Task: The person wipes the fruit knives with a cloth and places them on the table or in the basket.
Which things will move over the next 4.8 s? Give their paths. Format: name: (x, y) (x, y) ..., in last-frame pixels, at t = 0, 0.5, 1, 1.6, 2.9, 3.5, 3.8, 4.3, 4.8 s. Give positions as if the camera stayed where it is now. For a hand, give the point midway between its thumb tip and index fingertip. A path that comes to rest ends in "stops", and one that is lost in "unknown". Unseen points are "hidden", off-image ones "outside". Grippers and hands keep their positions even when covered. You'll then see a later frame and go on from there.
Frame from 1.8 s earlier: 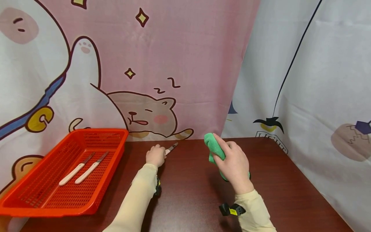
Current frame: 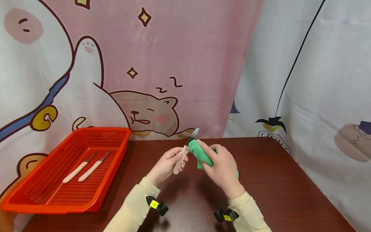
white-handled fruit knife: (185, 151) (185, 157) (186, 159) (190, 160) (187, 158) (184, 158) (184, 160) (186, 160) (188, 160)
green cloth: (201, 155) (197, 158) (199, 158) (209, 151) (213, 148) (197, 158) (195, 159) (198, 158) (206, 153)
left hand: (190, 153) (191, 158) (191, 162) (194, 165) (192, 163) (190, 161) (190, 161) (191, 163) (193, 165)
right hand: (204, 152) (200, 155) (202, 155) (211, 149) (217, 145) (201, 156) (199, 157) (201, 156) (208, 151)

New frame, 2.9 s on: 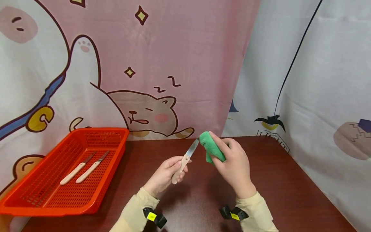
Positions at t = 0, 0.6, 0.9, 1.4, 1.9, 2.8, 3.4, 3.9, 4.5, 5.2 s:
green cloth: (212, 148) (196, 158) (194, 159) (197, 158) (205, 153) (216, 148) (208, 150) (195, 158) (191, 162) (196, 159)
right hand: (216, 145) (200, 156) (198, 157) (200, 156) (207, 151) (218, 144) (211, 147) (199, 156) (195, 159) (199, 157)

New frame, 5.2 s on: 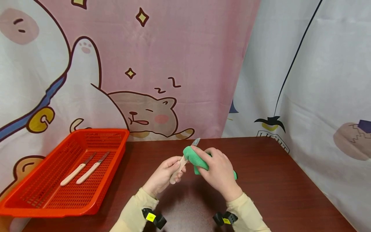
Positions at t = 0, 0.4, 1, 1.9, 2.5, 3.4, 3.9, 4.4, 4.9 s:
white-handled fruit knife: (184, 161) (186, 160) (184, 159) (171, 147) (179, 153) (182, 155) stops
green cloth: (197, 160) (204, 155) (213, 150) (211, 150) (194, 158) (207, 152) (211, 149) (204, 153) (194, 159)
left hand: (189, 163) (191, 165) (189, 163) (173, 150) (180, 153) (183, 155) stops
right hand: (200, 157) (207, 152) (215, 147) (213, 148) (199, 156) (209, 150) (215, 146) (207, 150) (198, 157)

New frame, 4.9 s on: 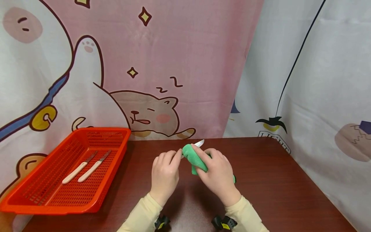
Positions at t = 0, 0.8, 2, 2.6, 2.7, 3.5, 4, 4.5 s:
white-handled fruit knife: (183, 155) (185, 154) (184, 155) (184, 155) (183, 155) (185, 156) (185, 156) (175, 154)
green cloth: (195, 159) (201, 156) (212, 149) (197, 157) (196, 158) (199, 157) (206, 153) (213, 149)
left hand: (184, 155) (184, 156) (184, 155) (184, 156) (184, 156) (186, 157) (186, 157) (175, 156)
right hand: (199, 157) (204, 153) (215, 146) (201, 154) (200, 155) (202, 154) (209, 150) (216, 147)

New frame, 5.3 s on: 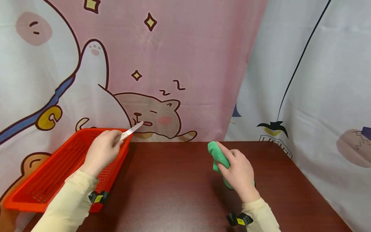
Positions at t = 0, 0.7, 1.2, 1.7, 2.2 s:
white-handled fruit knife: (125, 135) (103, 148) (102, 155) (101, 162) (101, 162)
green cloth: (219, 157) (226, 159) (221, 160) (211, 160) (201, 164)
left hand: (125, 140) (105, 152) unknown
right hand: (222, 153) (229, 156) (223, 158) (213, 158) (201, 162)

